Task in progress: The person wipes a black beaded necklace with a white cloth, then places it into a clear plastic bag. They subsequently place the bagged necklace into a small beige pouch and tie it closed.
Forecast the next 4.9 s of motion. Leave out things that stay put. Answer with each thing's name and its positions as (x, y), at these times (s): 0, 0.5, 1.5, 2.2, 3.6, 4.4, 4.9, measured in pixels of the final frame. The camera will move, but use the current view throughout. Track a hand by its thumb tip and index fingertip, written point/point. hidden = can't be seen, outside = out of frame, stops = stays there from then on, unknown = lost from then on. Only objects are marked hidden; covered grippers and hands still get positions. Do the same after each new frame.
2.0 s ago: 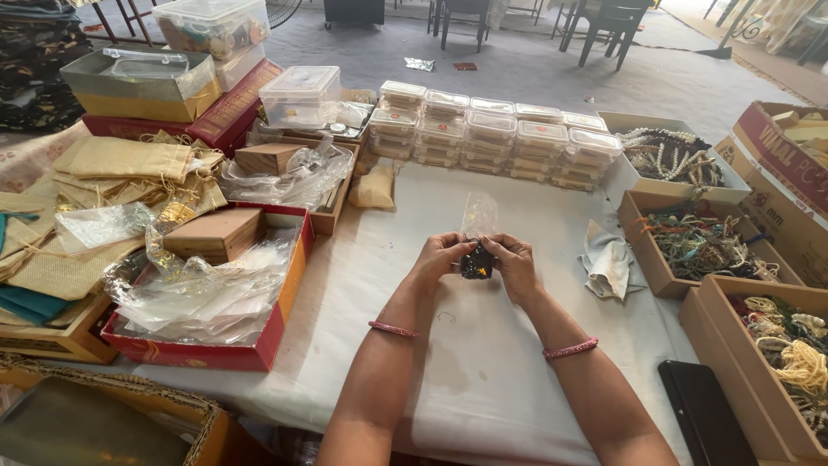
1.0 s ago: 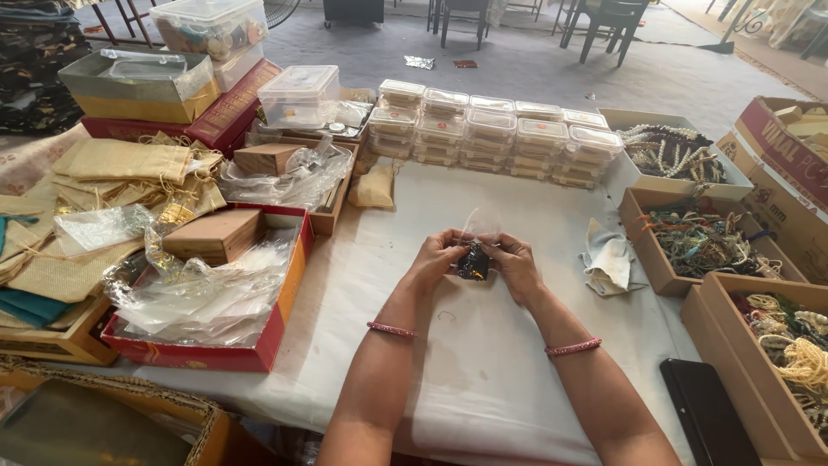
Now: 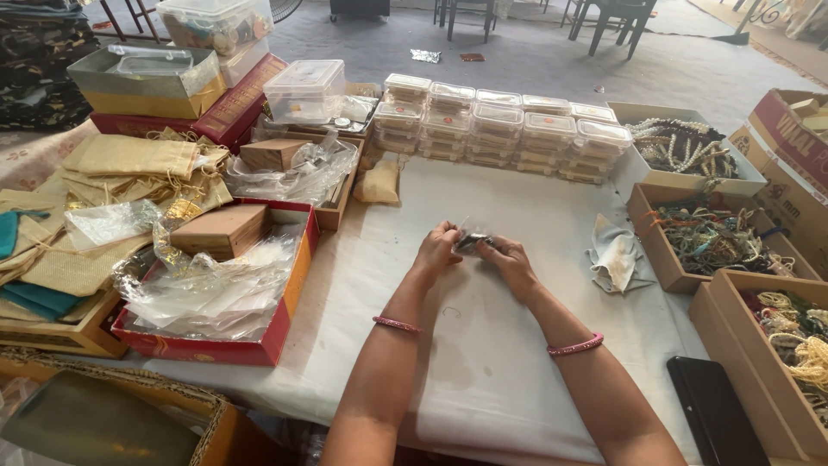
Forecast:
black beaded necklace in clear plastic bag: (472, 242) (472, 250) (478, 248) (474, 249) (480, 247) (488, 252) (490, 244)
left hand: (457, 232)/(460, 233) (478, 233)/(471, 220) (489, 248)/(460, 211) (473, 248)/(478, 237) (478, 242)/(487, 235) (489, 251)/(495, 235) (472, 224)/(449, 207)
right hand: (478, 247)/(474, 245) (486, 234)/(476, 239) (494, 238)/(489, 228) (488, 234)/(476, 227) (494, 238)/(483, 227) stops

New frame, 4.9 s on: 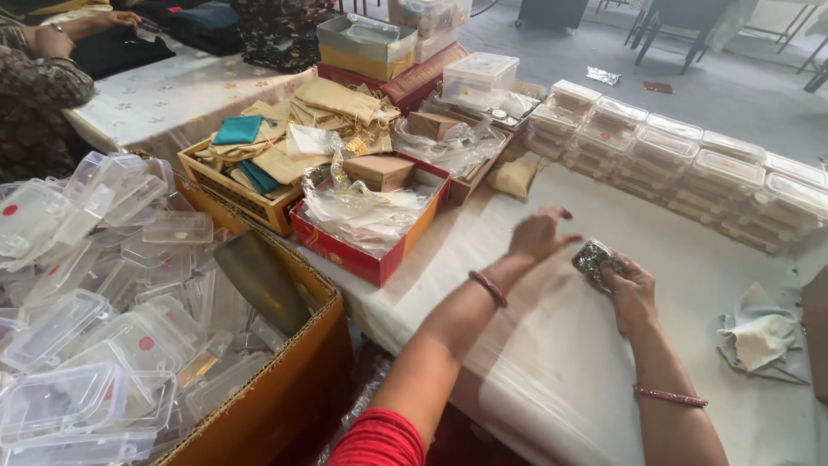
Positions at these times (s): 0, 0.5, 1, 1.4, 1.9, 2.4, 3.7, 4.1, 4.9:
black beaded necklace in clear plastic bag: (596, 264) (596, 267) (594, 266) (595, 266) (605, 262) (639, 259) (601, 270) (609, 270) (595, 261)
small beige drawstring pouch: hidden hidden hidden hidden (517, 172) (573, 227) (581, 229) (598, 229) (580, 230)
left hand: (584, 238)/(567, 215) (380, 105)/(372, 95) (379, 131)/(381, 108) (369, 133)/(370, 110) (522, 143)/(521, 114) (586, 250)/(576, 248) (578, 263)/(604, 249) (585, 264)/(601, 249) (577, 268)/(585, 244)
right hand: (604, 263)/(601, 249) (603, 265)/(601, 252) (602, 264)/(599, 252) (603, 263)/(598, 252) (609, 261)/(609, 248) (643, 261)/(656, 250) (598, 265)/(600, 262) (616, 261)/(630, 261) (599, 270)/(601, 262)

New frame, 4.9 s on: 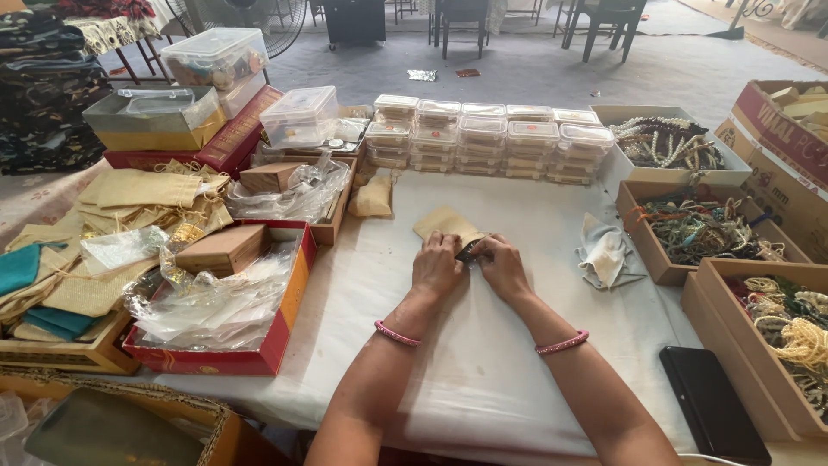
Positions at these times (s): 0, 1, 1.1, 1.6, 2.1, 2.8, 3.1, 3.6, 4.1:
left hand: (459, 261)/(455, 238) (447, 243)/(449, 237) (448, 244)/(448, 234) (453, 257)/(445, 230) (460, 263)/(451, 242) (456, 252)/(450, 247) (455, 254)/(451, 250) (458, 261)/(452, 244) (453, 255)/(444, 239)
right hand: (476, 256)/(475, 249) (474, 250)/(468, 241) (475, 250)/(470, 240) (466, 259)/(462, 239) (468, 247)/(464, 238) stops

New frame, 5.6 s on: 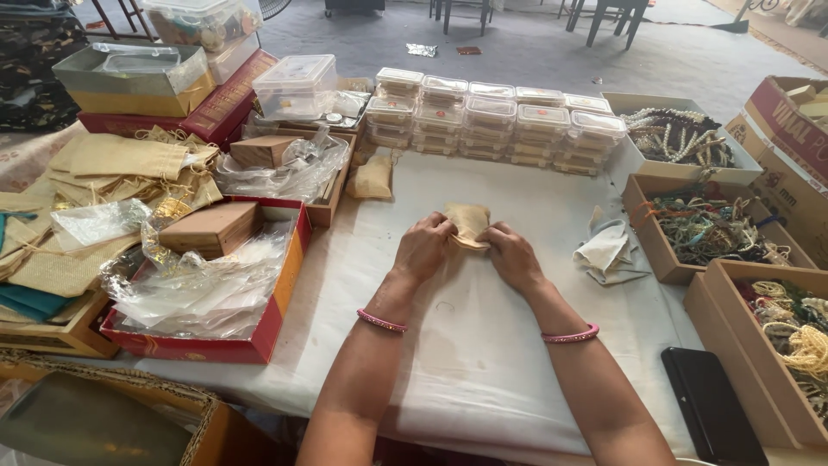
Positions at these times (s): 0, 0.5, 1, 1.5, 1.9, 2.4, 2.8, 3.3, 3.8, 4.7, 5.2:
small beige drawstring pouch: (467, 224) (463, 230) (465, 229) (467, 224) (468, 225) (478, 248) (471, 244) (467, 248) (469, 256) (469, 261) (477, 266)
left hand: (448, 234)/(453, 232) (431, 235)/(433, 232) (436, 225)/(439, 223) (452, 249)/(450, 243) (453, 246)/(458, 239) (470, 232)/(482, 219) (460, 232)/(468, 213) (453, 238)/(461, 221) (466, 244)/(459, 238) (477, 250)/(463, 249) (483, 252)/(457, 254)
right hand: (489, 248)/(481, 239) (480, 253)/(475, 245) (469, 255)/(470, 248) (469, 266)/(462, 247) (482, 247)/(476, 240) (487, 236)/(480, 239) (484, 231)/(479, 234) (480, 234)/(474, 230) (477, 239)/(473, 238) (478, 243)/(479, 245) (479, 244)/(481, 245)

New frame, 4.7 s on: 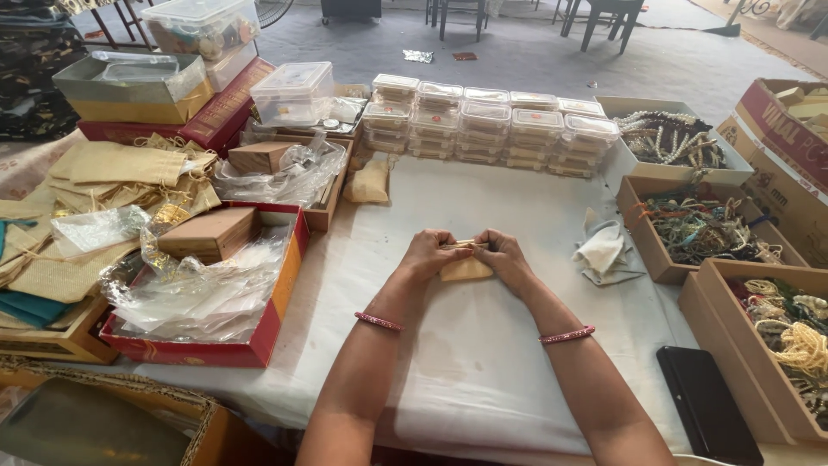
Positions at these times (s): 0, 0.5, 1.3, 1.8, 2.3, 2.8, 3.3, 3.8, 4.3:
small beige drawstring pouch: (464, 264) (471, 269) (466, 239) (463, 234) (462, 242) (462, 255) (461, 252) (456, 244) (447, 238)
left hand: (472, 253)/(458, 252) (477, 255)/(452, 257) (458, 225)/(442, 234) (451, 219)/(445, 213) (461, 225)/(458, 223) (466, 231)/(457, 235) (459, 227)/(455, 229) (445, 218)/(442, 224) (433, 215)/(431, 231)
right hand: (472, 246)/(474, 248) (474, 247)/(476, 248) (477, 232)/(472, 221) (463, 247)/(461, 228) (461, 246)/(461, 229) (475, 227)/(461, 238) (475, 227)/(464, 241) (454, 248)/(451, 253) (443, 264)/(463, 216)

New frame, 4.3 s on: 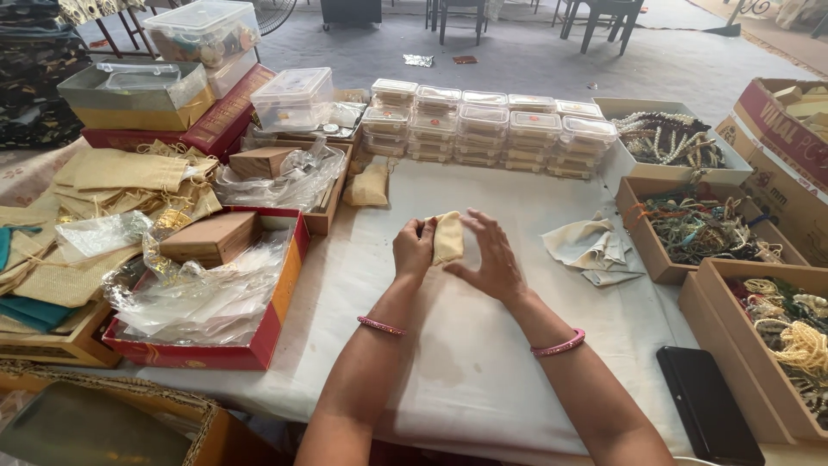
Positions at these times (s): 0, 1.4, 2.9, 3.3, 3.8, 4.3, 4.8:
small beige drawstring pouch: (448, 239) (456, 243) (456, 251) (455, 246) (455, 241) (467, 233) (466, 237)
left hand: (434, 217)/(432, 232) (456, 228)/(453, 225) (454, 222)/(461, 219) (449, 220)/(453, 205) (455, 219)/(450, 225) (458, 227)/(446, 215) (453, 221)/(455, 225)
right hand: (444, 265)/(464, 217) (460, 243)/(481, 229) (475, 229)/(465, 247) (452, 243)/(455, 228) (452, 249)/(469, 214) (480, 226)/(497, 204) (471, 237)/(469, 234)

